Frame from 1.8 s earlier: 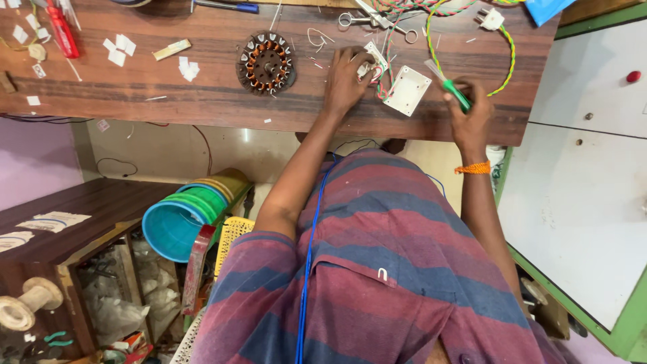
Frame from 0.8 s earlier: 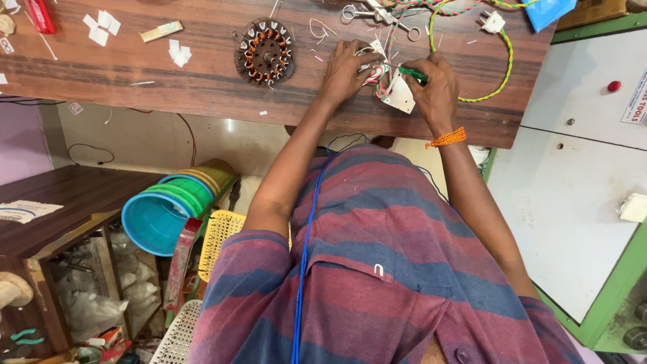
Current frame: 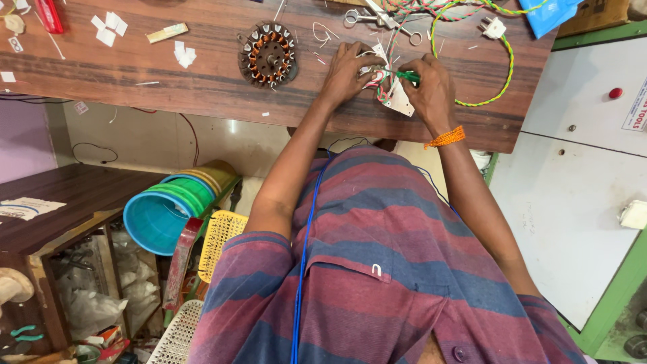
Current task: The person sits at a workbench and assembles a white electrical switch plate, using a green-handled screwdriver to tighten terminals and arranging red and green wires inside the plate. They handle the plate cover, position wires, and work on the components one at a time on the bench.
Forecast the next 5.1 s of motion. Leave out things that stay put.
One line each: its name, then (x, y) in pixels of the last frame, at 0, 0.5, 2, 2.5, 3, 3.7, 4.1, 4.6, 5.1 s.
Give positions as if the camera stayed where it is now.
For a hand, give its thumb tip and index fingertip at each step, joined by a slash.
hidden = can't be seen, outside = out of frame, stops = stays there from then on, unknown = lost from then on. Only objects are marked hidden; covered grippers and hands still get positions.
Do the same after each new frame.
green-handled screwdriver: (401, 74) (402, 72) hidden (414, 59) (390, 60) (417, 58) (390, 78) (406, 74) (380, 72)
white switch back box: (398, 97) (398, 97) (398, 97) (398, 97) (398, 97) (398, 97) (398, 97) (388, 91) (408, 75)
left hand: (375, 76)/(383, 61) (374, 77)/(383, 61) (376, 76)/(384, 59) (376, 76)/(383, 52) (378, 75)/(380, 51) (355, 86)/(354, 62) (361, 78)/(357, 63) (367, 87)/(356, 65) (367, 88)/(359, 64)
right hand: (404, 79)/(405, 70) (404, 76)/(405, 68) (383, 57)/(401, 53) (410, 62)/(407, 54) (385, 62)/(388, 53) (419, 62)/(420, 45) (388, 82)/(390, 73) (397, 74)/(404, 65) (373, 76)/(379, 69)

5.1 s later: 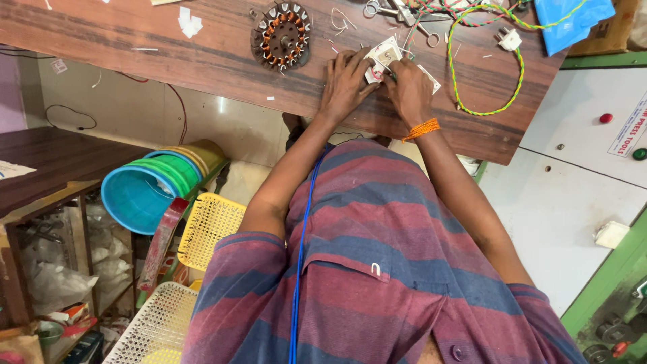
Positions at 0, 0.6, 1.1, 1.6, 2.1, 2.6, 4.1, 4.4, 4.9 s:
green-handled screwdriver: (391, 73) (398, 69) (404, 71) (417, 71) (427, 92) (448, 95) (416, 75) (414, 72) (410, 71)
white switch back box: (427, 81) (414, 96) stops
left hand: (375, 87)/(371, 61) (381, 85)/(376, 59) (379, 90)/(376, 60) (389, 87)/(377, 43) (371, 58)/(365, 43) (361, 74)/(358, 66) (383, 79)/(378, 60) stops
right hand: (383, 76)/(390, 69) (389, 70)/(399, 68) (387, 67)/(397, 62) (399, 64)/(398, 69) (430, 55)/(417, 56) (452, 93)/(460, 85) (405, 73)/(412, 69) (406, 66)/(414, 66) (403, 66)/(412, 66)

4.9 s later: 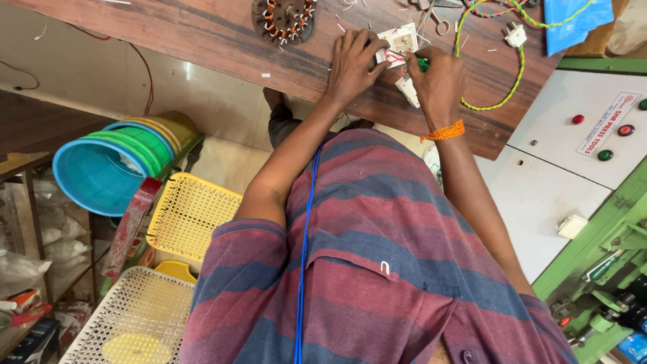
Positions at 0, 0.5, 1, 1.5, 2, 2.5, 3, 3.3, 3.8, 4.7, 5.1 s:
green-handled screwdriver: (417, 61) hidden hidden hidden hidden hidden hidden hidden (429, 85) (391, 79) (402, 79)
white switch back box: (409, 88) (409, 88) (409, 88) (409, 88) (409, 88) (409, 88) (409, 88) (409, 88) (409, 88) (434, 65) (438, 65)
right hand: (410, 55)/(419, 56) (396, 41)/(410, 35) (401, 51)/(420, 49) (407, 67)/(412, 67) (413, 55)/(414, 44) (407, 59)/(416, 43) (407, 48)/(416, 40) (411, 54)/(418, 42) (421, 90)/(424, 76) (395, 83)/(399, 67) (402, 82)/(408, 54)

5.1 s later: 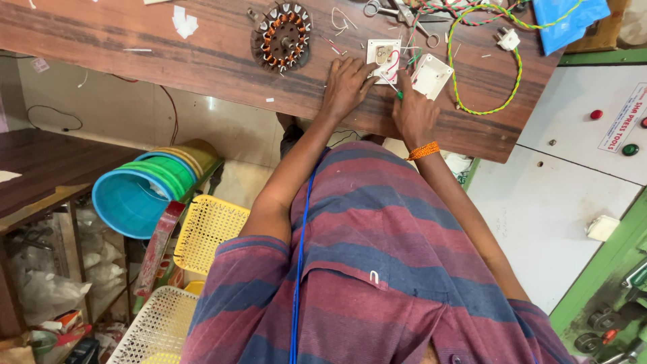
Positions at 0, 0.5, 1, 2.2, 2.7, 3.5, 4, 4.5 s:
green-handled screwdriver: (397, 92) (392, 89) (409, 96) (445, 84) (454, 93) (438, 74) (474, 106) (456, 137)
white switch plate: (383, 62) (387, 63) (386, 65) (374, 68) (379, 71) (373, 71) (365, 68) (365, 68)
white switch back box: (431, 77) (431, 77) (437, 77) (440, 79) (440, 81) (433, 82) (453, 88) (453, 88)
left hand: (376, 78)/(374, 65) (375, 80)/(376, 65) (375, 80)/(375, 66) (380, 72)/(380, 50) (389, 72)/(390, 59) (392, 70)/(392, 63) (352, 35)/(350, 35) (343, 20)/(342, 20)
right hand: (398, 95)/(400, 68) (396, 89)/(399, 77) (408, 93)/(410, 86) (432, 77)/(432, 76) (439, 84)/(440, 81) (422, 64)/(421, 66) (465, 92)/(473, 83) (446, 134)/(451, 129)

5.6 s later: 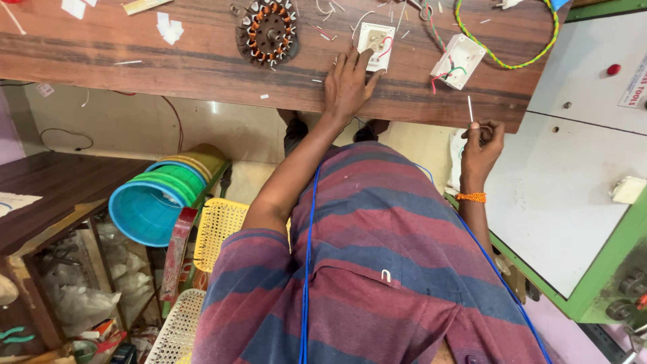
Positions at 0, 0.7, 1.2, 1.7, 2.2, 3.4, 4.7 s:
green-handled screwdriver: (472, 117) (455, 112) (424, 93) (405, 71) (412, 67) (388, 44) hidden
white switch plate: (375, 48) (383, 60) (384, 60) (387, 60) (393, 60) stops
left hand: (379, 72)/(369, 51) (368, 84)/(374, 56) (376, 76)/(373, 60) (378, 75)/(375, 60) (382, 74)/(381, 58) (383, 72)/(382, 58) (380, 69)/(384, 53)
right hand: (475, 122)/(479, 126) (458, 119)/(461, 117) (422, 97)/(428, 84) (404, 74)/(404, 65) (408, 70)/(409, 61) (400, 42)/(406, 38) (397, 48)/(406, 38)

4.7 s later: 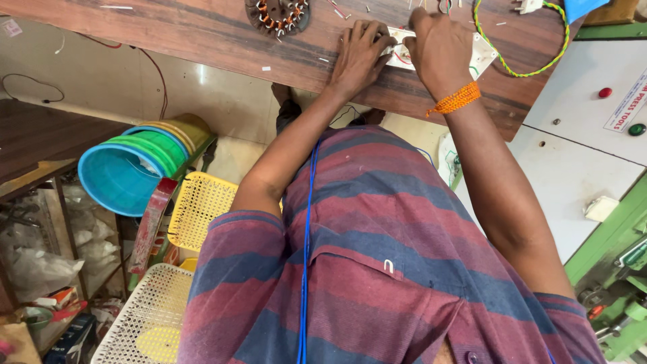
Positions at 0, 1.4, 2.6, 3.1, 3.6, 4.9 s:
green-handled screwdriver: hidden (412, 56) (504, 67) (496, 92) (492, 87) (454, 61)
white switch plate: (401, 49) (392, 54) (481, 8) (488, 15) (469, 26) (443, 21)
left hand: (386, 57)/(393, 41) (389, 65)/(391, 38) (457, 31)/outside (457, 38)/(461, 20) (442, 49)/outside (432, 46)/outside
right hand: (408, 37)/(419, 28) (400, 53)/(408, 45) (471, 32)/(492, 26) (464, 49)/(485, 48) (456, 49)/(474, 47) (446, 48)/(455, 36)

